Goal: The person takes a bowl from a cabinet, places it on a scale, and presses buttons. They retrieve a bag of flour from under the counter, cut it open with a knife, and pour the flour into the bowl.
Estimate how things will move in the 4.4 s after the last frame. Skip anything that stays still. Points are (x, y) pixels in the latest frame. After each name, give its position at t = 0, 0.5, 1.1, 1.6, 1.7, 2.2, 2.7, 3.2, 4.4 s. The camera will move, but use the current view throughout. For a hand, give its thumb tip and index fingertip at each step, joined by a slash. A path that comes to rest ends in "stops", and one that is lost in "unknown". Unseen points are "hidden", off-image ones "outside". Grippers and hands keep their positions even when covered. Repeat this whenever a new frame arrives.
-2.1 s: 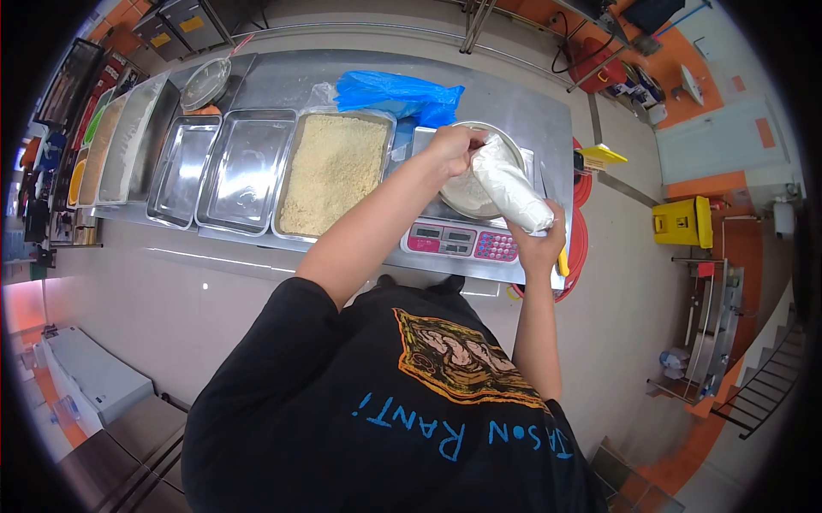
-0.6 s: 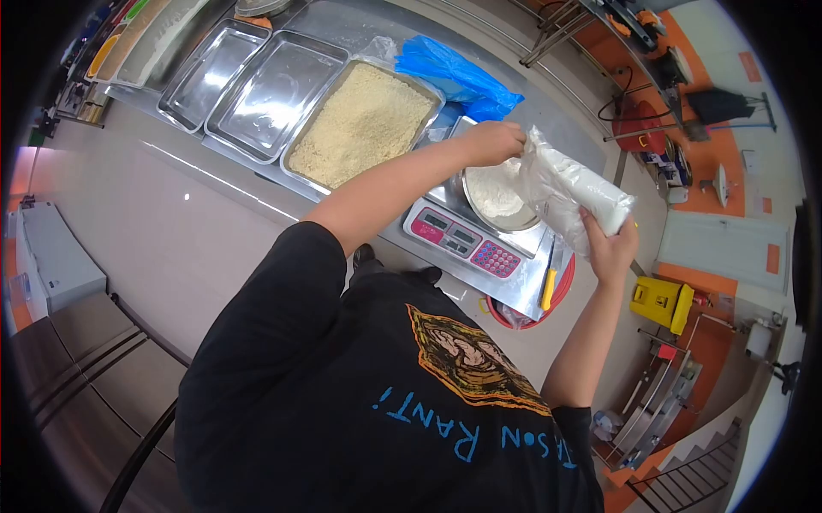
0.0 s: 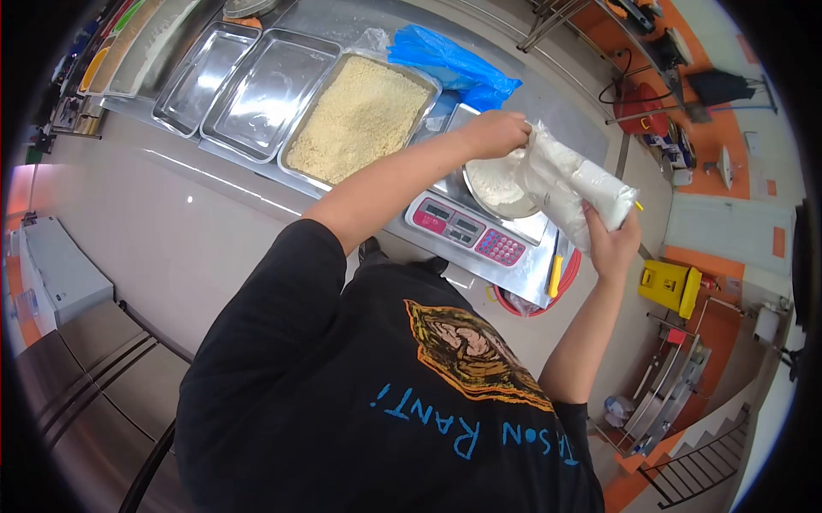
right hand: (589, 201)/(607, 189) (593, 207)/(613, 194) (598, 211)/(617, 199) (602, 210)/(623, 195) (598, 210)/(616, 194) (602, 195)/(619, 180) (597, 195)/(616, 180) (599, 213)/(621, 193) (603, 217)/(618, 204)

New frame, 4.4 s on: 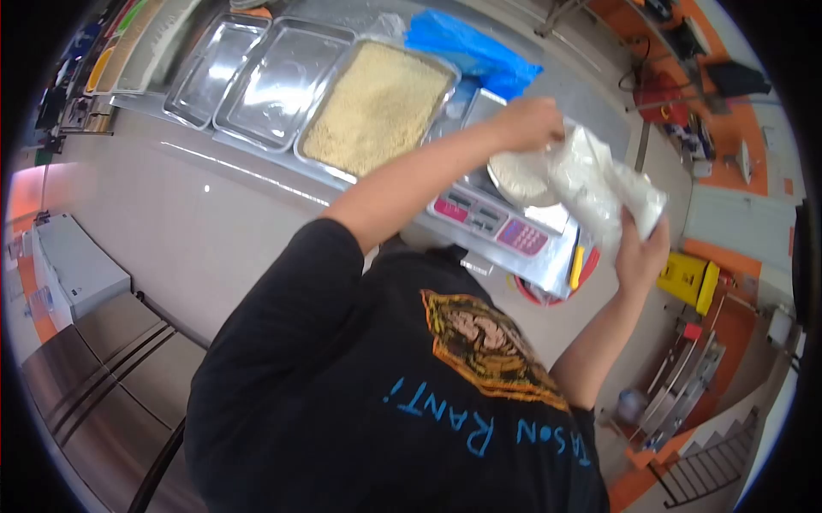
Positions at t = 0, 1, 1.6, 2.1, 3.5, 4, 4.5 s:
clear plastic bag of flour: (602, 187) (617, 163) (627, 159) (627, 163) (626, 183) (617, 172) (627, 181)
left hand: (555, 142)/(556, 139) (559, 131)/(558, 125) (563, 129)/(560, 123) (565, 131)/(563, 126) (571, 143)/(571, 140) (565, 142)/(565, 140) (571, 148)/(570, 144)
right hand: (629, 212)/(643, 199) (657, 195)/(666, 181) (659, 189)/(669, 173) (656, 191)/(665, 174) (654, 208)/(666, 194) (650, 191)/(658, 180) (662, 203)/(674, 192)

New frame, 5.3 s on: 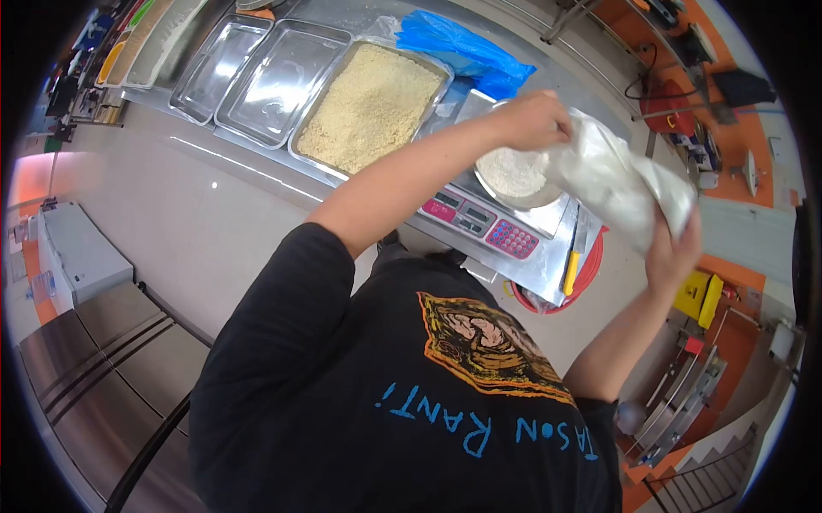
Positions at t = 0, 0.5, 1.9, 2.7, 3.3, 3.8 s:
clear plastic bag of flour: (622, 181) (613, 171) (608, 198) (613, 231) (275, 293) (213, 342)
left hand: (565, 142)/(567, 139) (556, 133)/(556, 129) (579, 150)/(578, 147) (645, 212)/(640, 198) (215, 338)/(209, 322) (167, 380)/(165, 371)
right hand: (663, 207)/(673, 192) (654, 192)/(662, 183) (636, 231)/(650, 223) (610, 246)/(598, 221) (306, 234)/(277, 243) (225, 299)/(213, 307)

